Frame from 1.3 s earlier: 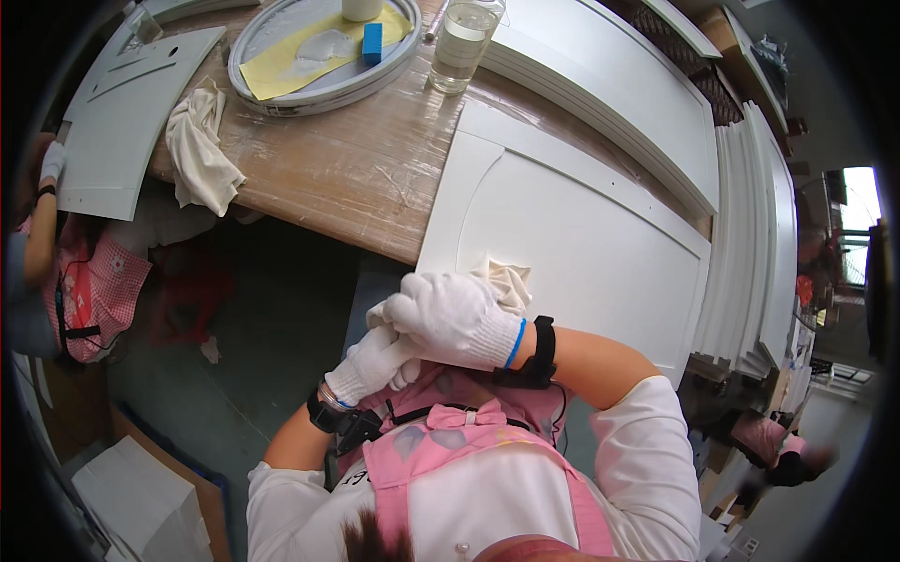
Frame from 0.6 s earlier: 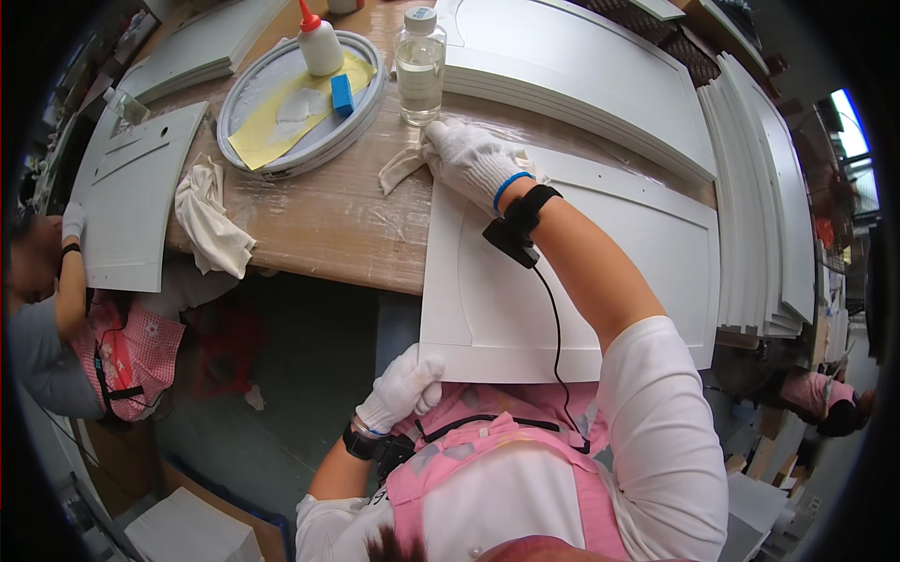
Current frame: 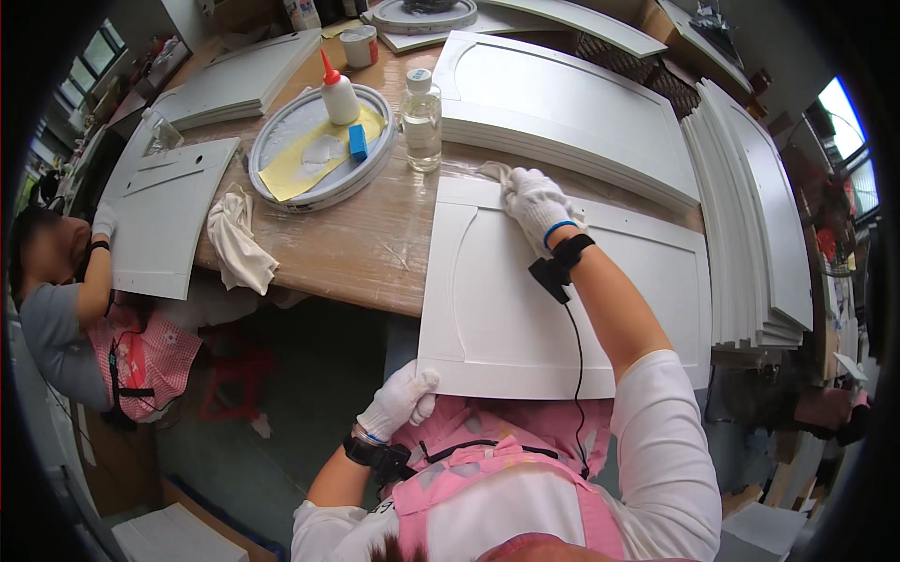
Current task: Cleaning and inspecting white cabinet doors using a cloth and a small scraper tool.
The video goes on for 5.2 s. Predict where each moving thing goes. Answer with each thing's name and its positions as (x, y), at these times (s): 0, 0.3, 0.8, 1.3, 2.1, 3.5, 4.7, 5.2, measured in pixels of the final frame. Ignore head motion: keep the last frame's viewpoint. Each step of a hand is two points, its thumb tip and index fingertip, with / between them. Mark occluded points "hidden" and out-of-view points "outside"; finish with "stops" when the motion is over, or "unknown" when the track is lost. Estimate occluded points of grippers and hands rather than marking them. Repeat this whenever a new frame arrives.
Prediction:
cream wiping cloth: (503, 183) (481, 176) (485, 177) (556, 263) (654, 283) (545, 300) stops
white cabinet door: (562, 292) (555, 285) (550, 283) (571, 301) (586, 306) (522, 306) (598, 321) (598, 313)
small metal scraper blade: hidden hidden hidden hidden hidden hidden (692, 268) (660, 270)
left hand: (434, 370)/(444, 376) (439, 374)/(448, 381) (443, 375)/(453, 379) (434, 375)/(437, 376) (415, 364)/(425, 363) (343, 363)/(349, 365) (512, 419)/(528, 391) (497, 402)/(521, 387)
right hand: (514, 184)/(521, 181) (486, 181)/(486, 176) (488, 179)/(495, 178) (554, 266)/(552, 261) (648, 261)/(676, 246) (596, 190)/(599, 185) (699, 276)/(699, 272) (671, 275)/(668, 268)

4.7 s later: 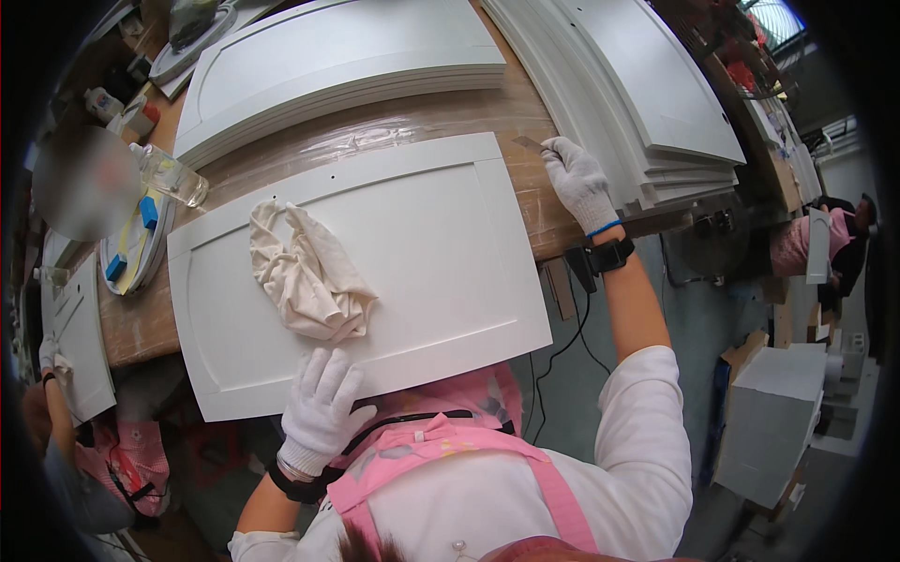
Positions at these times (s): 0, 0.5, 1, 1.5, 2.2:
small metal scraper blade: (530, 143) (488, 163) (484, 146) (500, 144) (478, 149)
left hand: (355, 400)/(344, 371) (344, 384)/(358, 361) stops
right hand: (543, 149)/(544, 143) (506, 163)/(497, 156) (502, 151)/(496, 146) (501, 146)/(497, 141) (494, 151)/(492, 145)

